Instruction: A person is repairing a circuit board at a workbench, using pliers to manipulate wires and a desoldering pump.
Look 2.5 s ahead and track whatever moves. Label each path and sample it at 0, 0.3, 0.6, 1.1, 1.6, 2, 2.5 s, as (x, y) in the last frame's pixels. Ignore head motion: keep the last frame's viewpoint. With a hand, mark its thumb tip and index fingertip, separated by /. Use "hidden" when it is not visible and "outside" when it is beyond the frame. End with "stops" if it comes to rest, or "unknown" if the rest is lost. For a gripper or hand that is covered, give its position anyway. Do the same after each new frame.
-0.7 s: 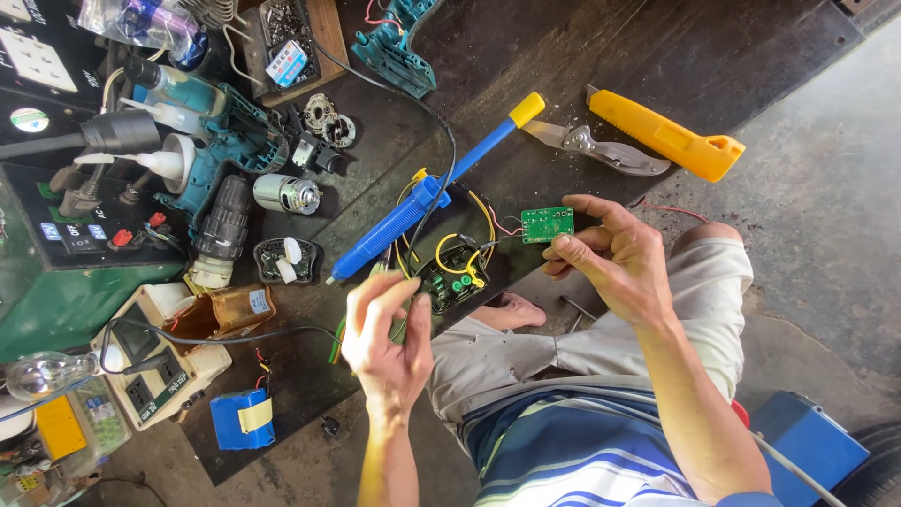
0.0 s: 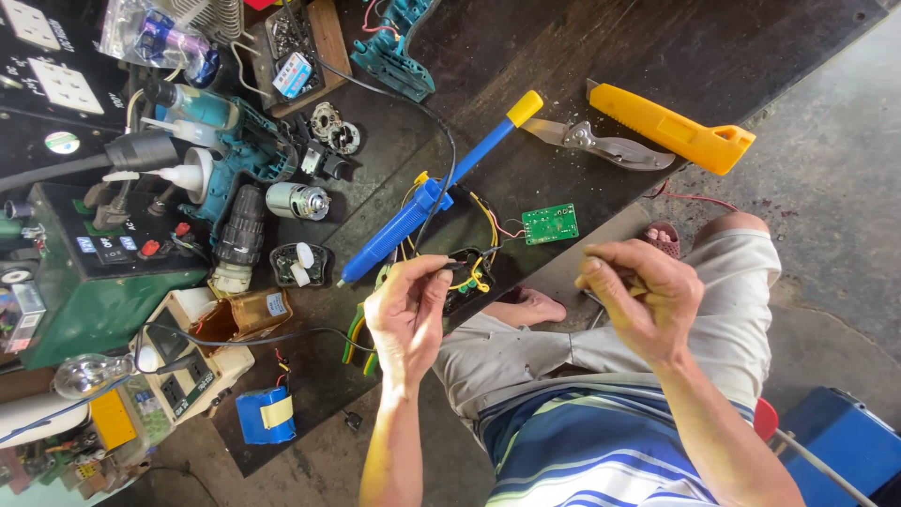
short thin black wire piece: (453, 263) (466, 289) (483, 313) (486, 318) stops
left hand: (440, 273)/(445, 261) (449, 296)/(454, 288) (465, 321)/(474, 309) (466, 323)/(473, 312) (471, 331)/(477, 318) (477, 321)/(481, 317) (477, 325)/(483, 316)
right hand: (584, 263)/(582, 255) (503, 299)/(500, 282) (482, 322)/(483, 303) (487, 328)/(488, 311) (491, 332)/(492, 317) (485, 325)/(483, 315) (491, 324)/(496, 317)

